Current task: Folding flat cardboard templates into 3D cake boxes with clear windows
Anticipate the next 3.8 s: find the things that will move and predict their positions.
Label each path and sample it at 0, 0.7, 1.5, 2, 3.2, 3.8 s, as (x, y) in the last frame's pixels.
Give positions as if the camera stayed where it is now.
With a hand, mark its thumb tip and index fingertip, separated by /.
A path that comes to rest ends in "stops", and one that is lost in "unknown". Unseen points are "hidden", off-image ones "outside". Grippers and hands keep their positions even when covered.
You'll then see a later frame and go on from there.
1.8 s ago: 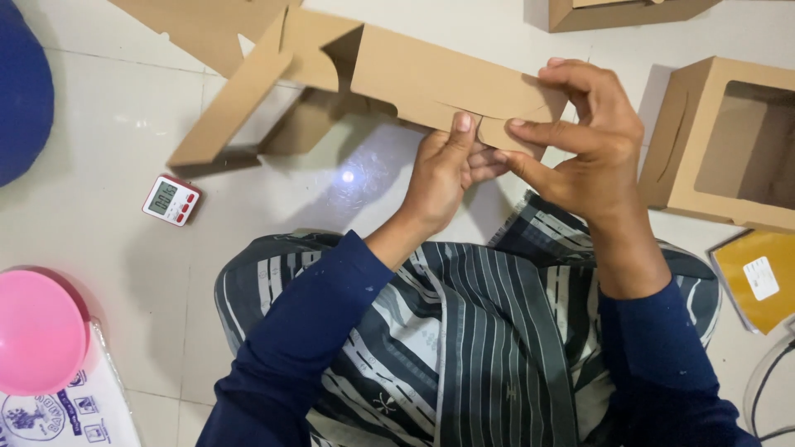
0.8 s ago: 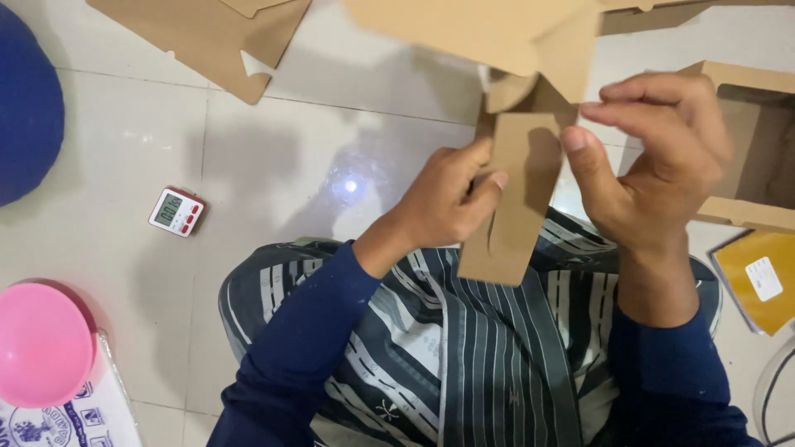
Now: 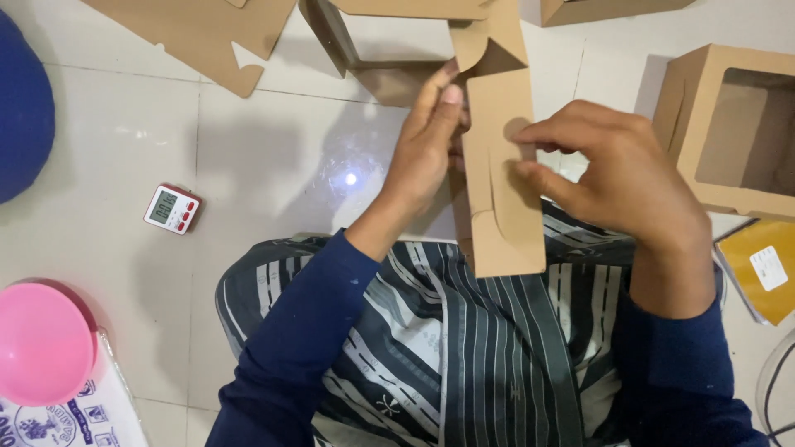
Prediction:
brown cardboard cake box with clear window: (484, 112) (493, 134) (482, 145) (476, 146) (462, 150) (449, 161)
left hand: (454, 91)/(462, 65) (474, 68)/(459, 41) (481, 132)/(485, 123) (478, 138)/(488, 134) (481, 142)/(463, 167) (483, 145)/(468, 138)
right hand: (522, 167)/(514, 137) (497, 210)/(525, 179) (503, 198)/(544, 172) (530, 183)/(550, 151) (526, 167)/(542, 131) (524, 165)/(531, 146)

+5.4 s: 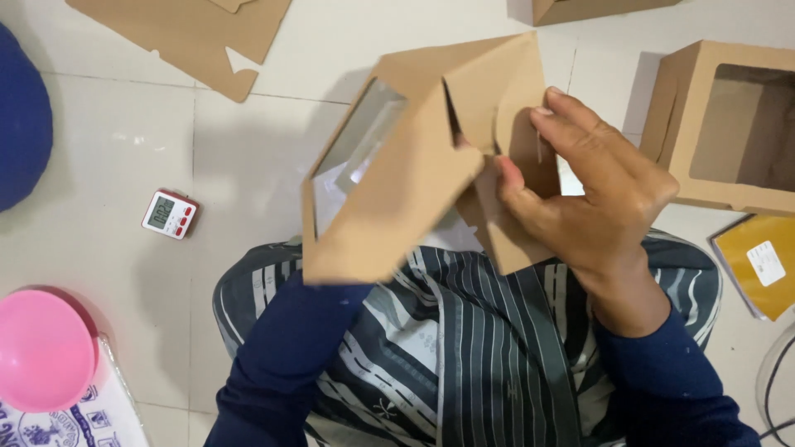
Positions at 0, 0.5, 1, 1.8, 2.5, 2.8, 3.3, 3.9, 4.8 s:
brown cardboard cake box with clear window: (441, 149) (420, 119) (589, 120) (515, 131) (489, 154) (494, 155) (431, 130) (426, 108) (397, 99)
left hand: (453, 153)/(463, 145) (449, 126)/(440, 74) (495, 153)/(506, 158) (511, 182)/(521, 152) (461, 126)/(490, 147) (469, 144)/(464, 166) (470, 161)/(467, 115) (428, 131)/(469, 100) (434, 151)/(468, 110)
right hand: (503, 153)/(535, 116) (498, 142)/(518, 110) (674, 97)/(703, 81) (589, 137)/(613, 23) (590, 185)/(546, 107) (626, 158)/(583, 132) (546, 143)/(548, 83) (556, 117)/(546, 93) (522, 138)/(532, 134)

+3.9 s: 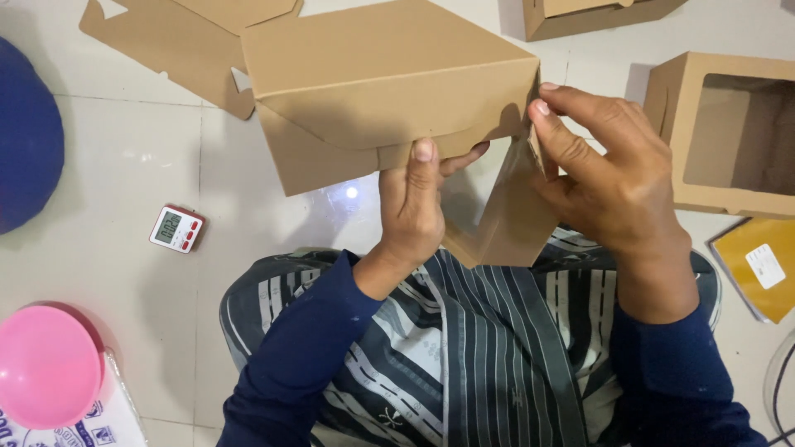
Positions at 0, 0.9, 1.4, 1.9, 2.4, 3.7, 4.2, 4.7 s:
brown cardboard cake box with clear window: (422, 124) (394, 117) (359, 138) (354, 133) (359, 152) (426, 136) (454, 157) (463, 150)
left hand: (424, 145)/(463, 116) (430, 164)/(461, 125) (446, 177)/(480, 171) (443, 167)/(462, 139) (449, 162)/(459, 120) (460, 154)/(467, 154) (473, 182)/(514, 194) (486, 178)/(505, 170)
right hand: (545, 129)/(533, 108) (513, 150)/(521, 146) (495, 153)/(494, 149) (488, 153)/(483, 148) (484, 153)/(483, 147) (632, 141)/(639, 158) (553, 154)/(540, 165) (543, 167)/(538, 193)

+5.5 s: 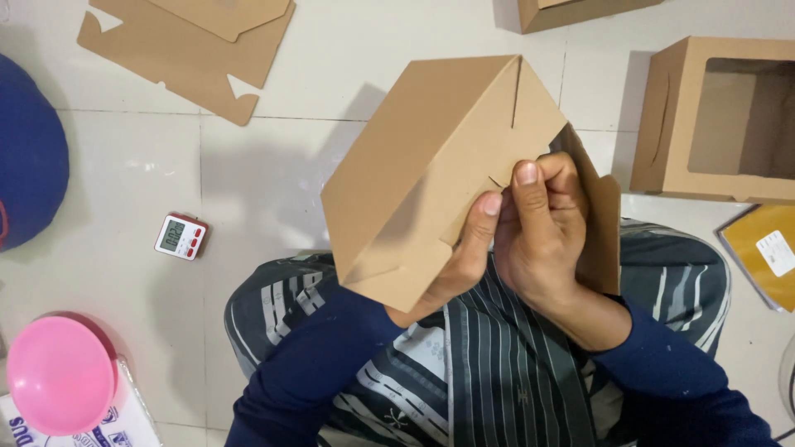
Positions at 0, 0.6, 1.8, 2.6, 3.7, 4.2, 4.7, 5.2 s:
brown cardboard cake box with clear window: (460, 174) (403, 112) (424, 121) (359, 108) (474, 208) (476, 154) (466, 143) (453, 127)
left hand: (499, 173)/(485, 146) (380, 114)/(411, 88) (418, 125)/(462, 128) (344, 103)/(360, 95) (494, 192)/(448, 107) (424, 125)/(372, 47) (398, 132)/(393, 67) (382, 149)/(389, 78)
right hand: (537, 165)/(528, 176) (610, 313)/(663, 307) (502, 185)/(537, 85) (558, 131)/(542, 114) (666, 98)/(669, 82) (639, 66)/(620, 36) (577, 111)/(569, 79) (547, 171)/(542, 119)

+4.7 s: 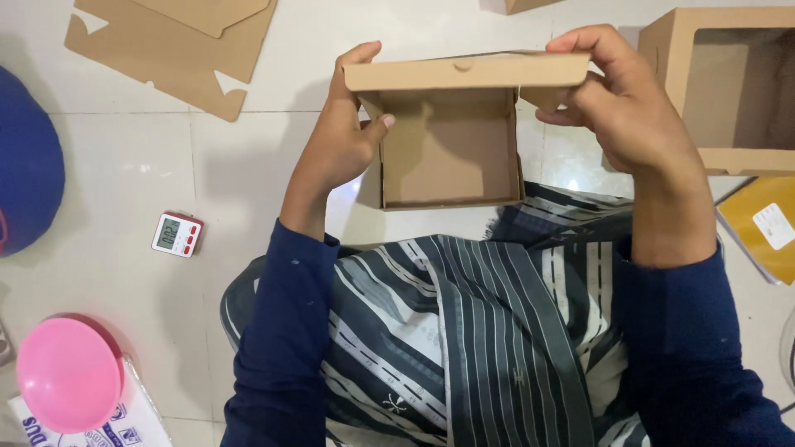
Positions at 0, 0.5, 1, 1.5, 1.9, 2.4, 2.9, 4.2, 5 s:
brown cardboard cake box with clear window: (453, 124) (441, 109) (407, 99) (424, 81) (416, 99) (452, 125) (472, 163) (464, 152) (432, 152)
left hand: (386, 116)/(376, 50) (371, 135)/(373, 61) (332, 102)/(323, 39) (444, 162)/(413, 136) (433, 143)/(421, 141) (450, 189)/(475, 160) (452, 194)/(488, 166) (474, 216)/(465, 172) (446, 180)/(525, 137)
right hand: (563, 85)/(554, 53) (537, 149)/(530, 96) (516, 117)/(505, 73) (501, 147)/(483, 60) (474, 130)/(500, 72) (497, 122)/(542, 66) (485, 147)/(496, 98) (500, 152)/(500, 108) (515, 141)/(494, 138)

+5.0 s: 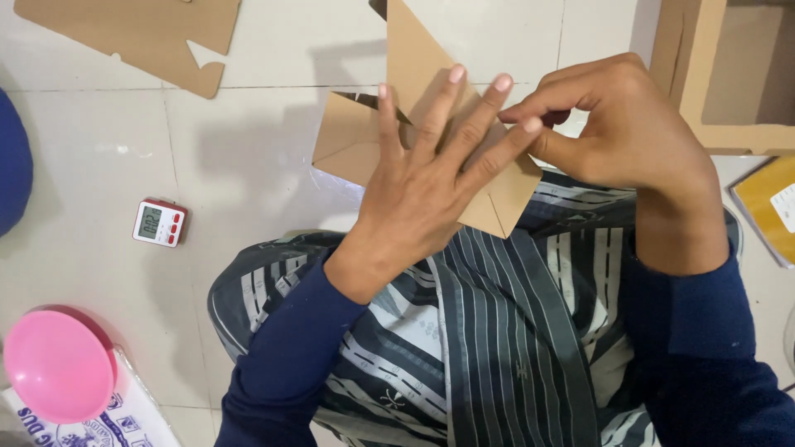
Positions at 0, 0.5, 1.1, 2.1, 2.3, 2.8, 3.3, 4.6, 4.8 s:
brown cardboard cake box with clear window: (429, 137) (533, 103) (491, 131) (525, 71) (511, 108) (514, 173) (518, 166) (517, 96) (521, 96)
left hand: (444, 166)/(535, 120) (405, 145)/(344, 49) (358, 164)/(347, 6) (418, 184)/outside (475, 201)/(433, 21) (448, 216)/(457, 62) (465, 216)/(462, 62) (478, 196)/(407, 56) (487, 201)/(420, 67)
right hand: (523, 124)/(499, 121) (672, 6)/outside (616, 179)/(645, 42) (516, 170)/(560, 58) (495, 184)/(501, 118) (546, 187)/(531, 117) (527, 205)/(518, 147) (502, 194)/(547, 93) (504, 189)/(535, 104)

